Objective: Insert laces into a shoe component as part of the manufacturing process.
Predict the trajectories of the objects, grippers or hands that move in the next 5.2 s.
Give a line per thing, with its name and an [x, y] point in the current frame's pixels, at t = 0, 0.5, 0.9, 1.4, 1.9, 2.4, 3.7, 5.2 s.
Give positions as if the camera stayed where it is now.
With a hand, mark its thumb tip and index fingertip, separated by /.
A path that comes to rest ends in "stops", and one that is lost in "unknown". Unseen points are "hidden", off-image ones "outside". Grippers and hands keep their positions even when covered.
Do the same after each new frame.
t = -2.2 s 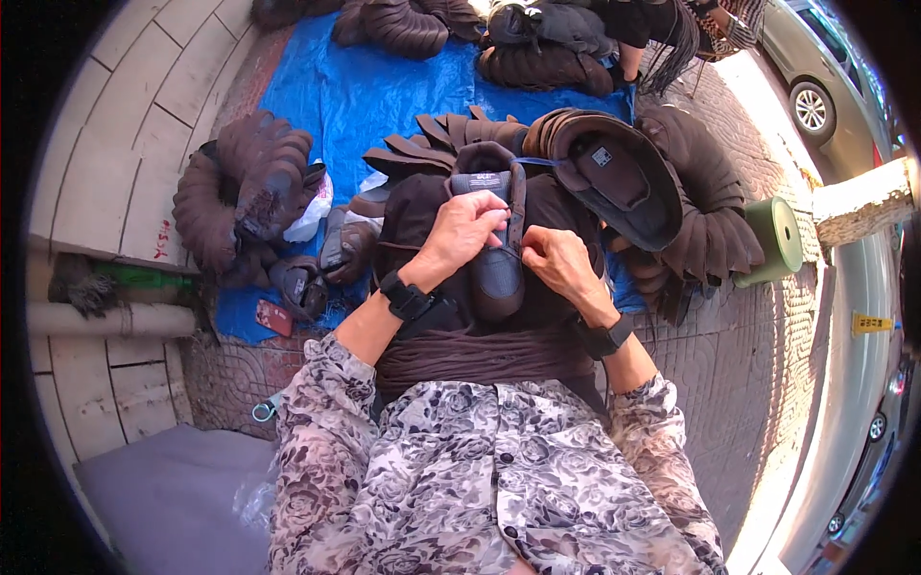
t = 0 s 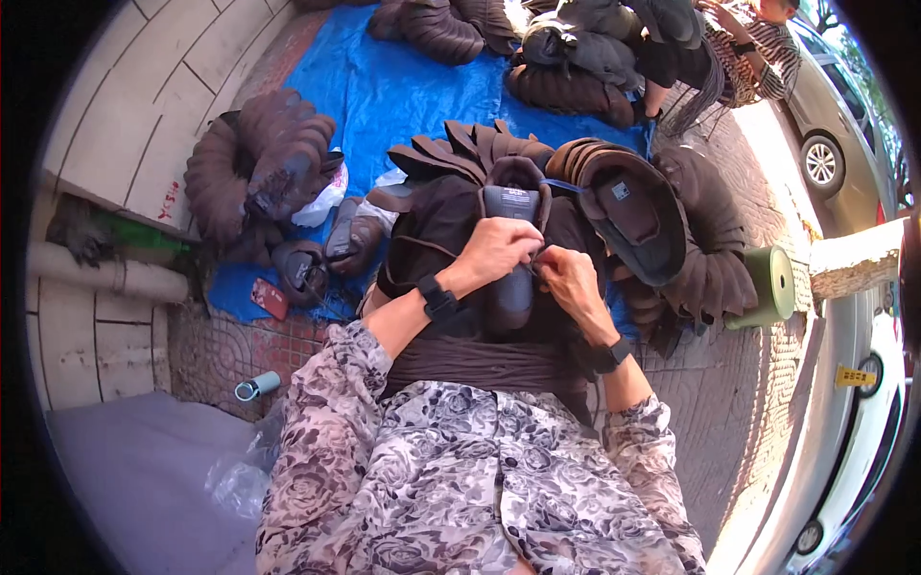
brown shoelace: [534, 259] [497, 268] [501, 265] [507, 263] [502, 255] [501, 262] [556, 277] [508, 269]
left hand: [534, 244]/[535, 243] [493, 267]/[493, 268] [496, 270]/[494, 269] [506, 271]/[499, 270] [492, 282]/[498, 248] [489, 285]/[490, 258] [525, 228]/[523, 222] [503, 244]/[500, 242]
right hand: [541, 266]/[538, 263] [519, 252]/[506, 247] [522, 259]/[508, 256] [521, 257]/[516, 252] [516, 264]/[508, 254] [512, 272]/[503, 261] [583, 199]/[580, 197] [514, 263]/[517, 255]

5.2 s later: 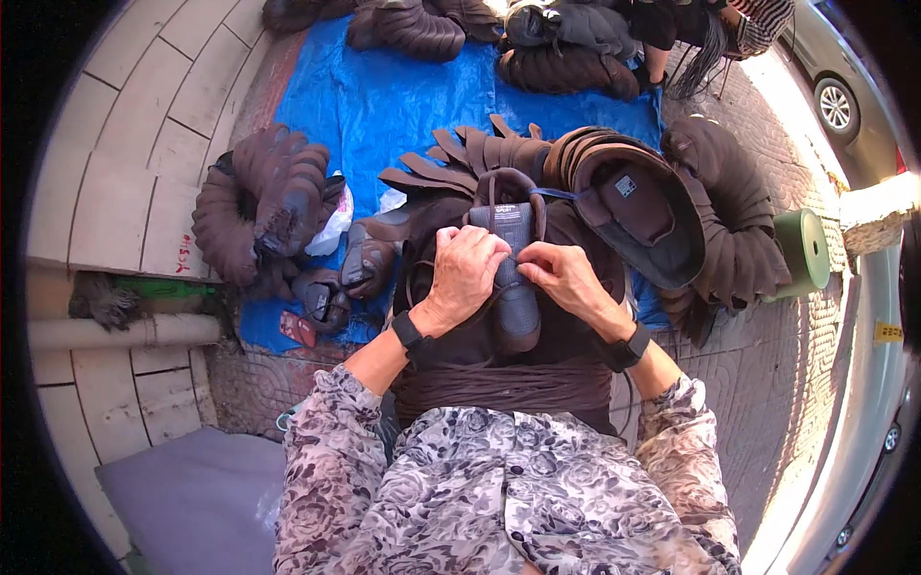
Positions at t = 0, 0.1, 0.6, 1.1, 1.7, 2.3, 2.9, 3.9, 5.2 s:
brown shoelace: [514, 279] [515, 279] [511, 283] [492, 236] [489, 241] [536, 254] [646, 246] [703, 204] [487, 219]
left hand: [505, 254]/[501, 253] [505, 254]/[502, 253] [481, 192]/[476, 161] [464, 162]/[470, 142] [458, 169]/[462, 152] [531, 340]/[543, 318] [497, 266]/[488, 259] [527, 337]/[539, 326] [474, 214]/[468, 197]
right hand: [519, 271]/[522, 262] [520, 270]/[524, 263] [545, 188]/[533, 194] [483, 171]/[475, 177] [481, 209]/[471, 220] [771, 12]/[732, 9] unknown

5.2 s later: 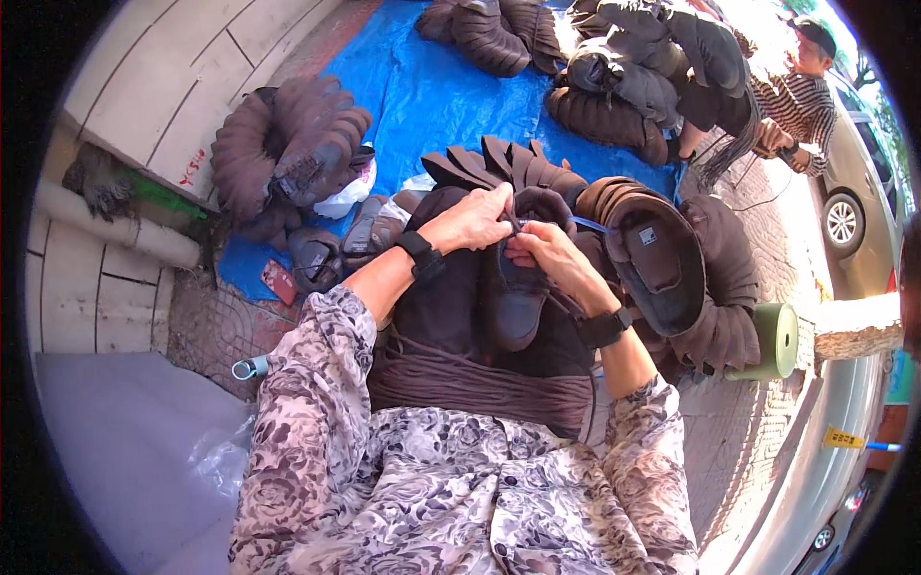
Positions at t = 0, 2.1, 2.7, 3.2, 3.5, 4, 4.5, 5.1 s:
brown shoelace: [515, 233] [523, 284] [523, 286] [530, 293] [524, 289] [532, 291] [531, 289] [523, 295]
left hand: [505, 225]/[503, 208] [483, 259]/[477, 249] [500, 276]/[485, 275] [254, 280]/[258, 276] [214, 288]/[213, 282] [254, 207]/[258, 201] [560, 241]/[551, 234] [558, 259]/[540, 263]
right hand: [515, 236]/[505, 240] [547, 277]/[559, 274] [551, 285]/[557, 295] [745, 364]/[745, 366] [724, 406]/[728, 396] [689, 382]/[699, 367] [556, 295]/[558, 290] [548, 301]/[547, 293]

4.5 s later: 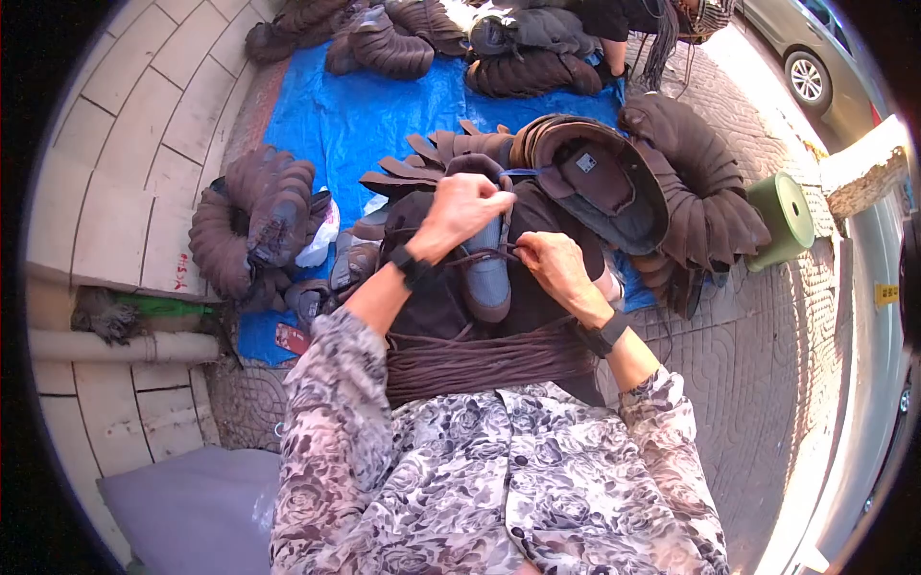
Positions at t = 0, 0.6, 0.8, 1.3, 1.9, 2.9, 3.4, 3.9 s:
dark brown shoe upper: [485, 241] [480, 249] [482, 248] [488, 246] [500, 244] [503, 244] [505, 244] [511, 242]
brown shoelace: [492, 253] [487, 262] [489, 261] [500, 268] [476, 271] [493, 266] [486, 258] [542, 256]
left hand: [498, 197]/[489, 195] [505, 215]/[492, 226] [505, 214]/[497, 226] [503, 233]/[506, 233] [465, 262]/[469, 260] [480, 259]/[482, 265] [472, 253]/[469, 245] [476, 261]/[479, 257]
right hand: [521, 250]/[521, 245] [514, 259]/[511, 251] [514, 260]/[512, 253] [519, 256]/[519, 254] [475, 244]/[487, 237] [507, 252]/[493, 247] [495, 252]/[490, 248] [697, 146]/[702, 129]

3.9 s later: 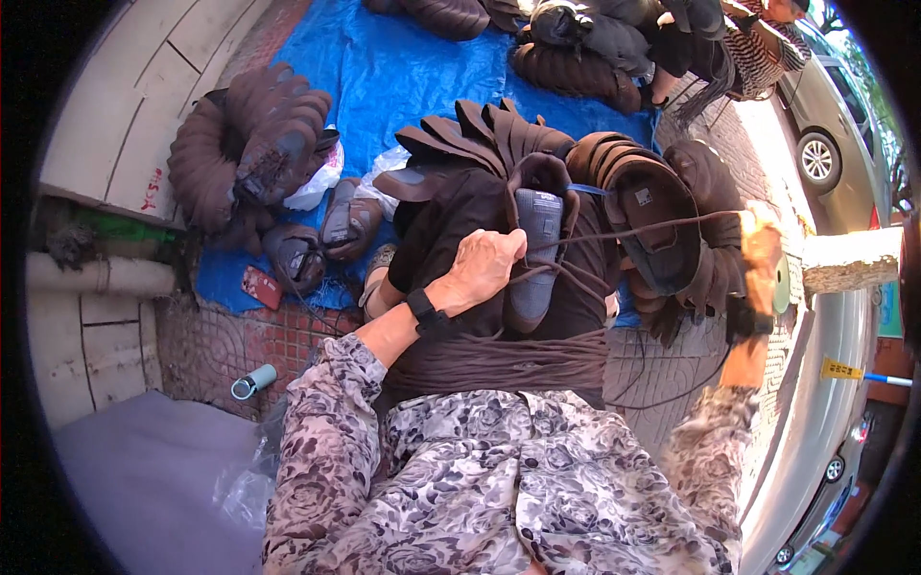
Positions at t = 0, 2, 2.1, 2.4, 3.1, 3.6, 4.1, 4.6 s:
brown shoelace: [554, 259] [545, 258] [544, 262] [540, 257] [540, 261] [540, 258] [529, 251] [537, 252]
left hand: [502, 254]/[506, 251] [527, 233]/[536, 215] [544, 210]/[557, 188] [534, 207]/[540, 184] [531, 255]/[539, 241] [527, 256]/[525, 251] [362, 198]/[364, 165] [506, 238]/[506, 219]
right hand: [726, 201]/[733, 188] [569, 235]/[568, 206] [565, 215]/[551, 192] [575, 224]/[567, 204] [569, 258]/[555, 241] [569, 253]/[560, 241] [572, 269]/[573, 243] [591, 254]/[594, 249]

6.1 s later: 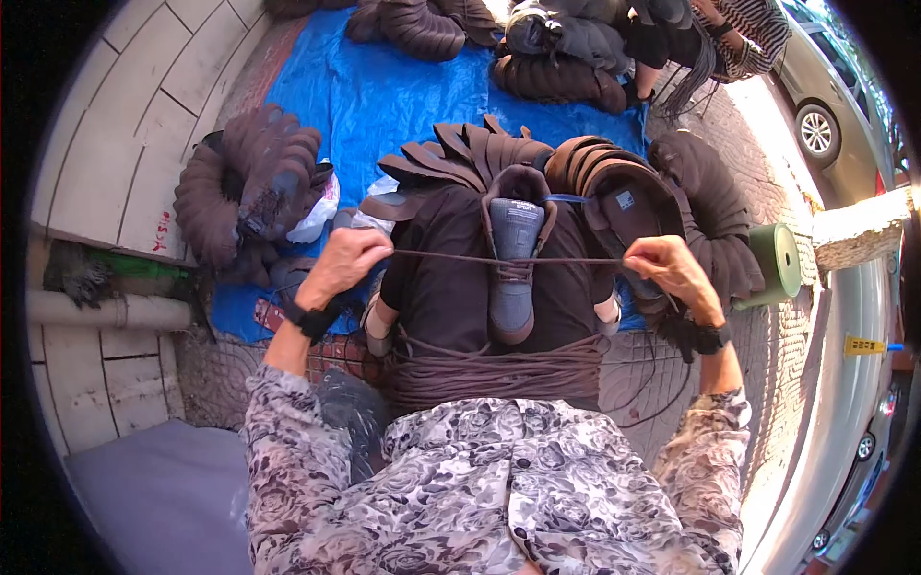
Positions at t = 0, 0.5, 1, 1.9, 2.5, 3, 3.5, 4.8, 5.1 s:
brown shoelace: [514, 263] [511, 267] [509, 268] [523, 266] [530, 262] [527, 261] [501, 262] [511, 254] [543, 253]
left hand: [391, 252]/[389, 251] [253, 300]/[253, 291] [246, 255]/[247, 249] [531, 231]/[532, 233] [540, 234]/[542, 239] [532, 227]/[537, 228] [487, 253]/[485, 249] [502, 249]/[497, 242] [490, 253]/[493, 248]
right hand: [627, 261]/[629, 265] [748, 303]/[746, 297] [696, 330]/[699, 320] [547, 261]/[546, 258] [554, 260]/[557, 262] [545, 257]/[546, 253] [523, 249]/[512, 233] [520, 249]/[516, 243] [698, 199]/[703, 196]

